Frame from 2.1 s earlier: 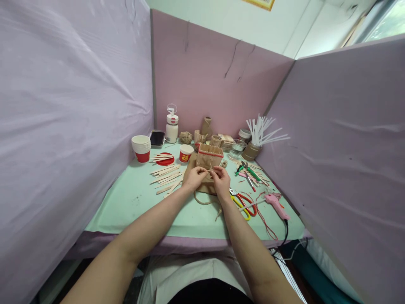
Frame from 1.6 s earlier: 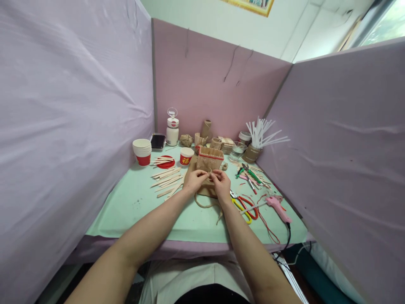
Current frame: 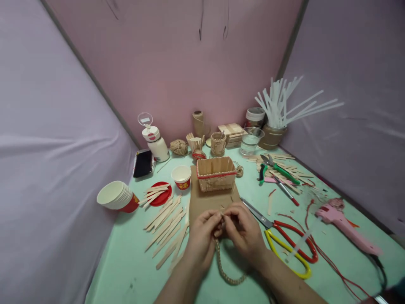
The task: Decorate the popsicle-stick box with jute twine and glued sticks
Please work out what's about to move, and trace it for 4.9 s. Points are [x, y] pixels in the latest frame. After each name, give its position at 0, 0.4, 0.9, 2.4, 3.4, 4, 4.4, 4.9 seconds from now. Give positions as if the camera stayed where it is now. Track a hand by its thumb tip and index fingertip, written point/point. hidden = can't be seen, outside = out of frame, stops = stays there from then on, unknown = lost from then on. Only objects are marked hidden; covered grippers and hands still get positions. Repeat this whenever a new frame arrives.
braided jute twine: [220, 265] [216, 250] [222, 259] [229, 273] [220, 259] [219, 259] [218, 257] [217, 256]
left hand: [222, 213]/[221, 217] [222, 212]/[223, 217] [224, 211]/[225, 216] [233, 218]/[230, 218] [220, 207]/[219, 205] [221, 211]/[220, 212] [222, 212]/[221, 212] [216, 208]/[218, 206]
right hand: [227, 219]/[225, 217] [229, 220]/[223, 214] [227, 209]/[227, 214] [237, 205]/[239, 214] [228, 196]/[226, 203] [227, 200]/[223, 203] [233, 195]/[230, 189] [222, 208]/[216, 206]

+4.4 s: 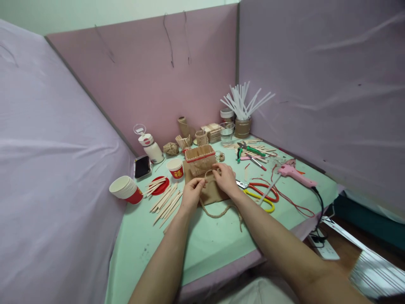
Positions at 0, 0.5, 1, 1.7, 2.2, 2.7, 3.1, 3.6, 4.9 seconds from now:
right hand: [215, 170]/[213, 167] [205, 177]/[201, 178] [205, 173]/[207, 176] [205, 174]/[206, 177] [204, 175]/[206, 177] [204, 177]/[207, 173] [205, 176]/[206, 173] [205, 176]/[205, 179] [205, 177]/[206, 179]

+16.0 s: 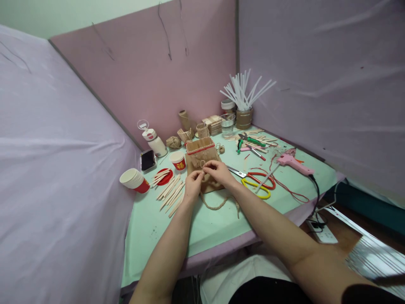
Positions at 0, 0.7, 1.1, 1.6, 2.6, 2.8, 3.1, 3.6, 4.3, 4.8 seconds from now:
right hand: [204, 168]/[204, 169] [211, 164]/[212, 168] [209, 169]/[203, 162] [205, 167]/[203, 170] [209, 161]/[204, 160] [207, 165]/[205, 169] [215, 162]/[213, 165] [207, 169]/[201, 162] [206, 165]/[205, 168] [205, 165]/[205, 169]

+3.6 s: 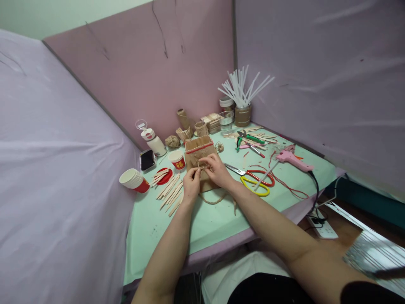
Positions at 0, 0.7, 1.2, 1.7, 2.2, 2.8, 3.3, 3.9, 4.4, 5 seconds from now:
right hand: [206, 168]/[200, 161] [205, 164]/[204, 167] [204, 164]/[204, 168] [203, 166]/[202, 168] [204, 165]/[204, 165] [203, 166]/[203, 167] [204, 168]/[204, 169] [201, 171]/[200, 173] [202, 166]/[203, 168] [202, 166]/[202, 168]

